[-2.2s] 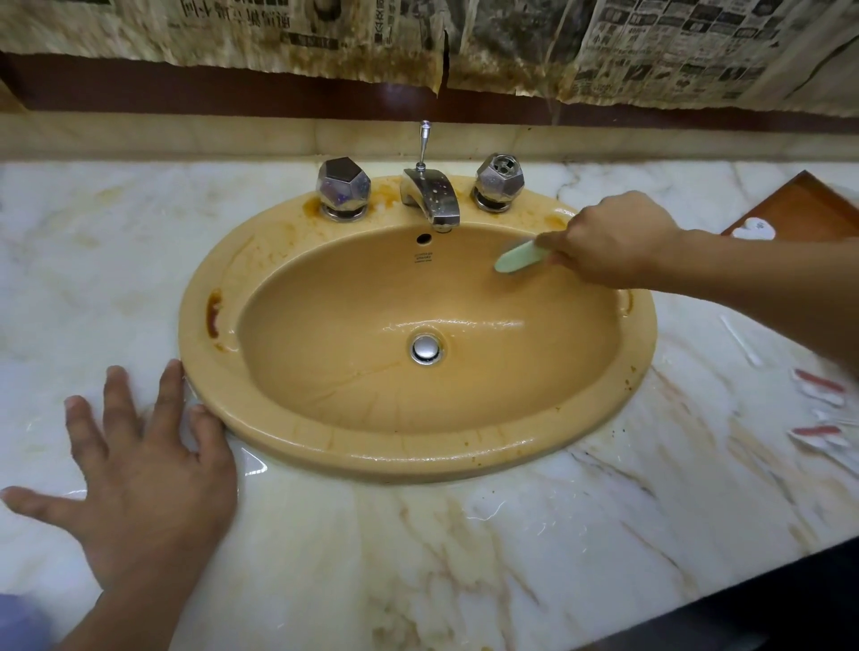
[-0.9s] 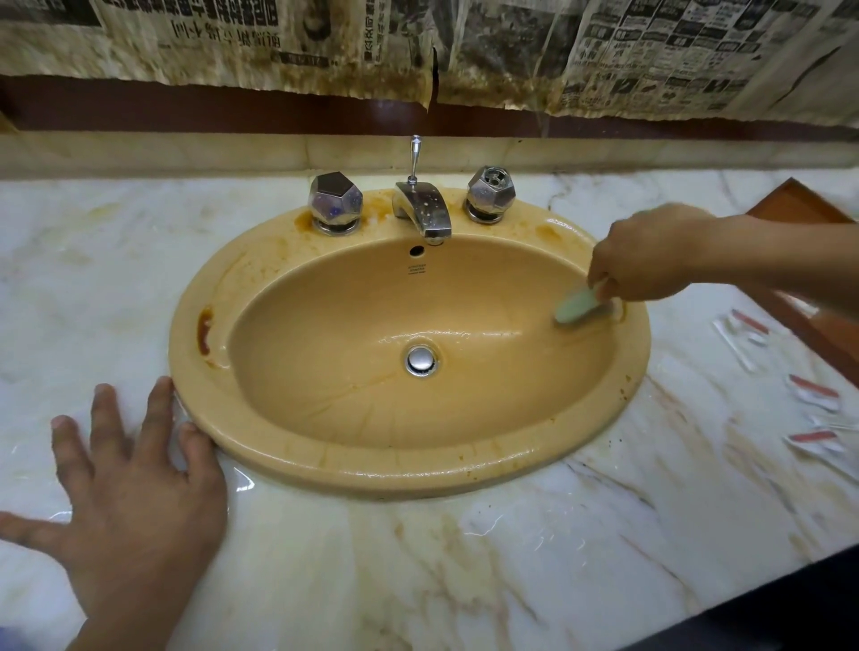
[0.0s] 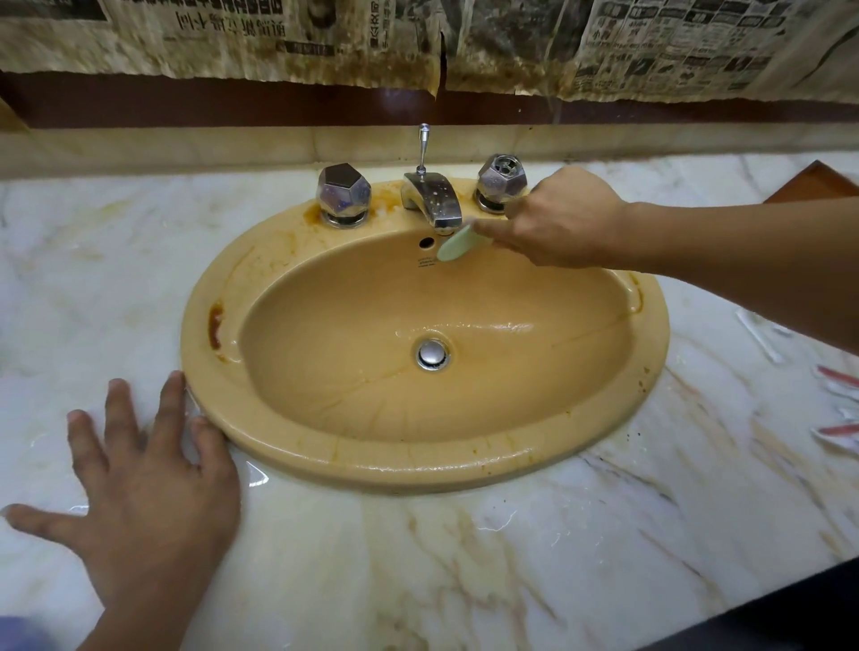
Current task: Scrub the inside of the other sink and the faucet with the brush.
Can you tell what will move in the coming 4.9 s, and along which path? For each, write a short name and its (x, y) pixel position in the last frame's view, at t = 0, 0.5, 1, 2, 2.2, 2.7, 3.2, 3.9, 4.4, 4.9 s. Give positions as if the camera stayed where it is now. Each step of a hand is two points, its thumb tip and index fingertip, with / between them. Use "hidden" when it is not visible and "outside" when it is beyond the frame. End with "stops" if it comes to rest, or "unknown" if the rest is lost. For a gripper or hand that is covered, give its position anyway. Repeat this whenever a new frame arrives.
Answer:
pale green scrub brush: (468, 239) (469, 281) (459, 299) (430, 262) (439, 247) (422, 222) (452, 287) (501, 349) (571, 317) (594, 333)
right hand: (507, 236)/(491, 217) (485, 277)/(466, 263) (468, 290)/(455, 282) (457, 259)/(438, 239) (470, 242)/(454, 222) (462, 221)/(460, 210) (477, 280)/(457, 273) (515, 342)/(511, 346) (582, 304)/(592, 304) (607, 319)/(623, 318)

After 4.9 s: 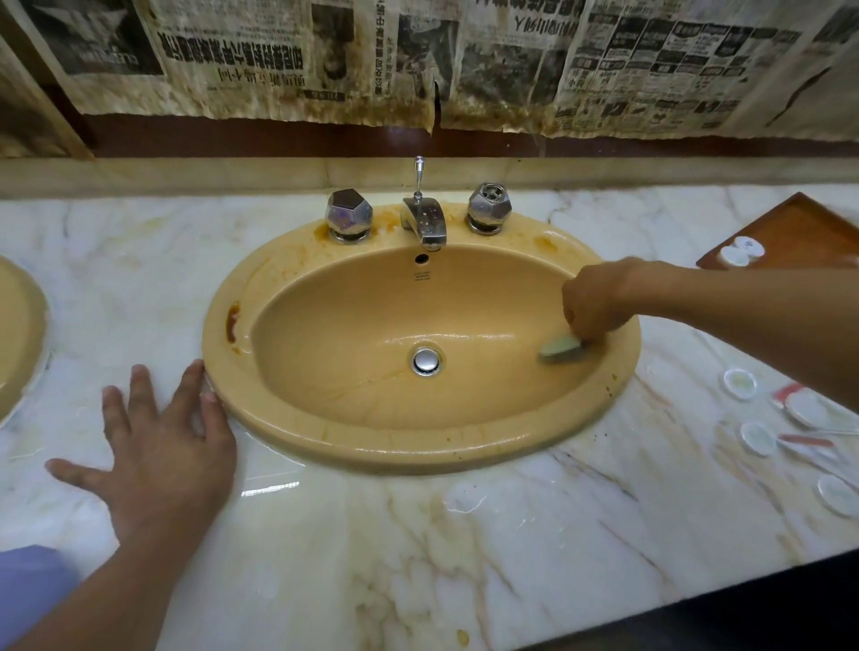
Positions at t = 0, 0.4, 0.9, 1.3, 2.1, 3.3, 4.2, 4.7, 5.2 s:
pale green scrub brush: (568, 342) (491, 322) (387, 299) (376, 351) (381, 372) (405, 331) (412, 289) (404, 289) (427, 320)
left hand: (203, 395)/(191, 364) (195, 429)/(210, 406) (398, 296)/(400, 310) (369, 356)/(352, 364) (373, 369)/(371, 370) (396, 340)/(395, 326) (405, 294)/(389, 287) (377, 292)/(386, 276) (424, 318)/(421, 308)
right hand: (579, 329)/(594, 329) (531, 362)/(505, 361) (428, 362)/(413, 341) (645, 391)/(650, 360) (632, 403)/(654, 370) stops

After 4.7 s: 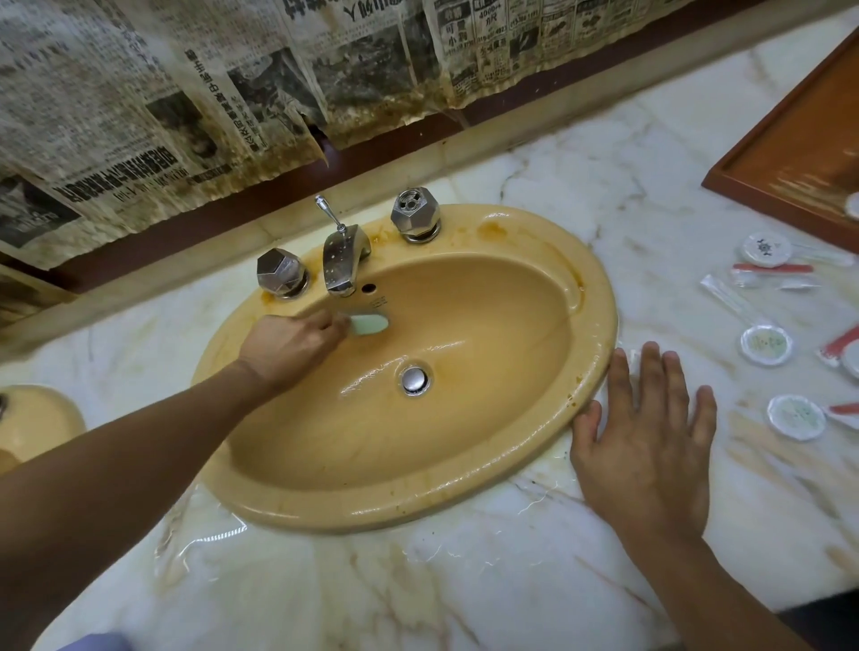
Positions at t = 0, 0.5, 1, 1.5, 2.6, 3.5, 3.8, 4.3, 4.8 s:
pale green scrub brush: (358, 325) (397, 343) (441, 391) (413, 377) (336, 322) (337, 340) (355, 320) (352, 373) (382, 384)
left hand: (332, 337)/(336, 319) (390, 345)/(391, 333) (427, 388)/(427, 381) (408, 378)/(408, 367) (274, 329)/(296, 312) (304, 343)/(329, 320) (315, 332)/(323, 316) (339, 377)/(342, 373) (377, 387)/(373, 381)

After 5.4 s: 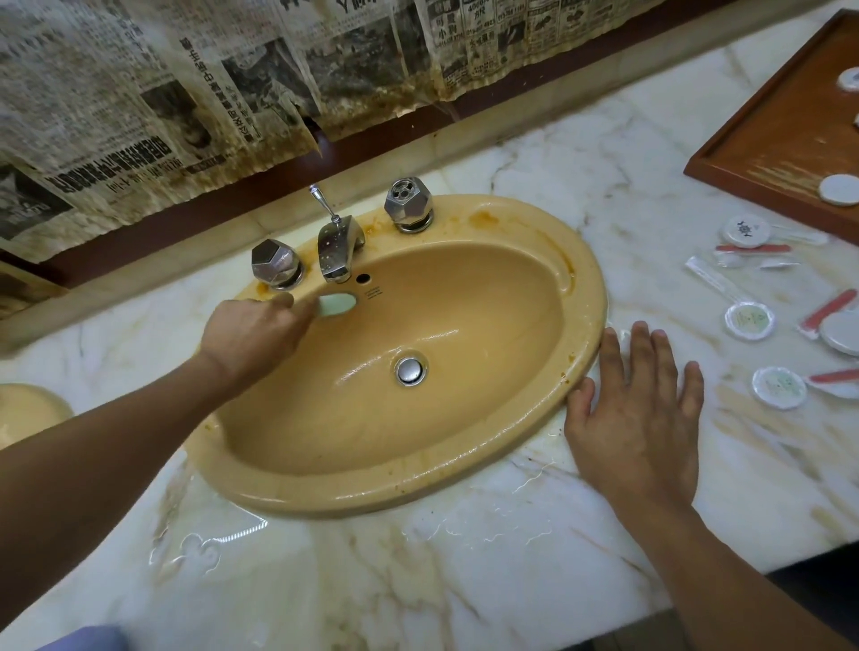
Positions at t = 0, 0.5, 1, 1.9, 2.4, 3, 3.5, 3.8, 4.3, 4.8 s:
pale green scrub brush: (326, 306) (333, 308) (377, 406) (275, 438) (283, 446) (379, 424) (374, 385) (380, 390) (322, 456) (298, 452)
left hand: (301, 323)/(301, 307) (299, 321)/(305, 305) (363, 406)/(367, 403) (267, 437)/(249, 434) (267, 437)/(269, 438) (366, 425)/(369, 421) (369, 386)/(367, 384) (374, 390)/(373, 381) (312, 458)/(311, 460) (299, 447)/(282, 449)

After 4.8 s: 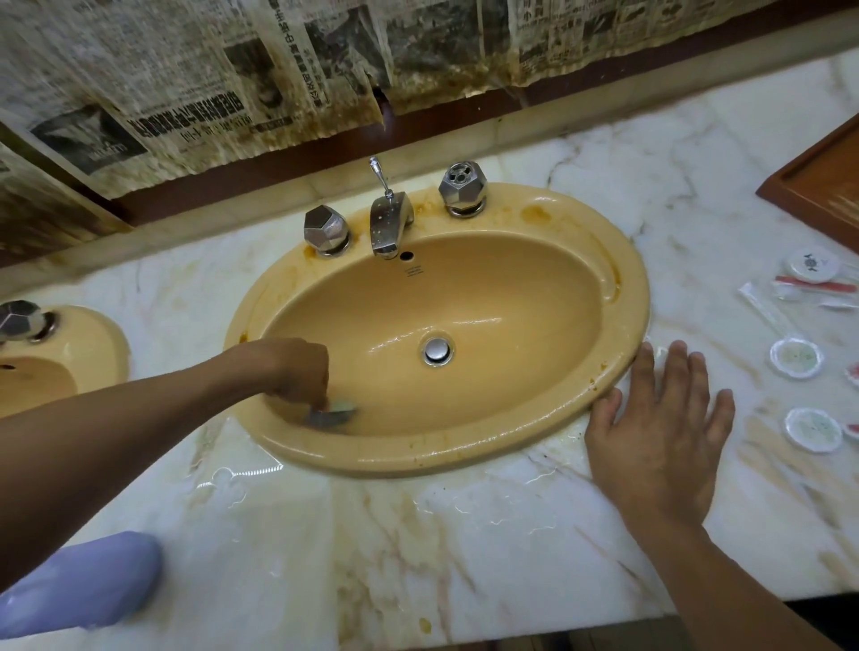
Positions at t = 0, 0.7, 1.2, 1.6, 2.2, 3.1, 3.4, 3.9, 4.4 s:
pale green scrub brush: (326, 412) (440, 389) (433, 359) (436, 358) (412, 416) (453, 410) (518, 382) (528, 377) (445, 411)
left hand: (328, 408)/(312, 407) (431, 390)/(431, 386) (423, 361)/(418, 361) (426, 364)/(428, 359) (415, 422)/(393, 427) (440, 405)/(428, 414) (509, 385)/(504, 397) (515, 376)/(515, 389) (440, 409)/(440, 412)

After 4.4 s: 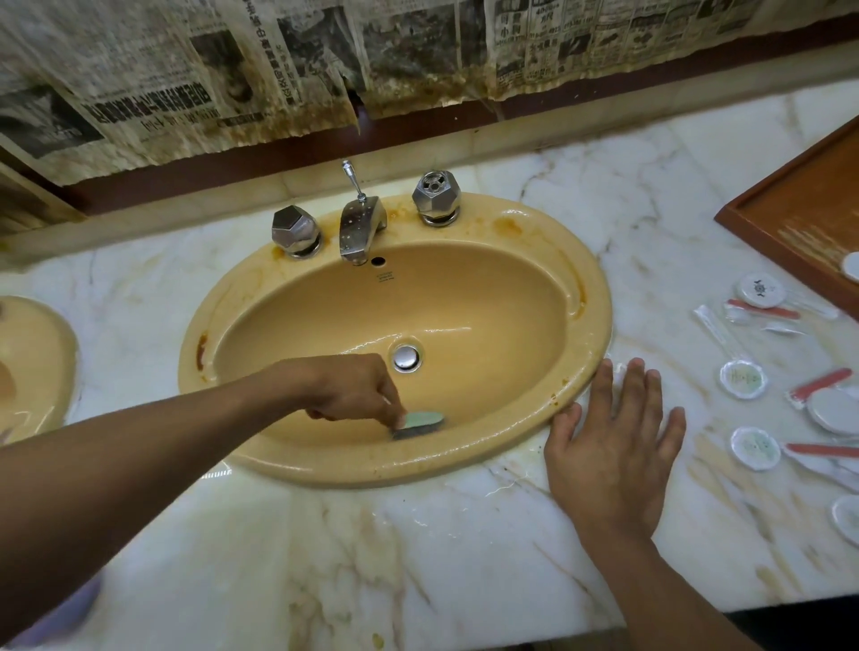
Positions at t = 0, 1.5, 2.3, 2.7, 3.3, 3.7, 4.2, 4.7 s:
pale green scrub brush: (409, 421) (357, 199) (348, 240) (355, 192) (400, 250) (340, 264) (342, 270) (339, 274)
left hand: (403, 419)/(404, 422) (176, 412)/(164, 388) (175, 406)/(173, 379) (175, 404)/(175, 381) (175, 405)/(174, 378) (175, 407)/(164, 378) stops
right hand: (585, 411)/(622, 370) (373, 184)/(393, 208) (353, 221)/(364, 229) (366, 179)/(379, 196) (416, 250)/(411, 260) (339, 270)/(325, 267) (349, 274)/(340, 279) (348, 279)/(340, 285)

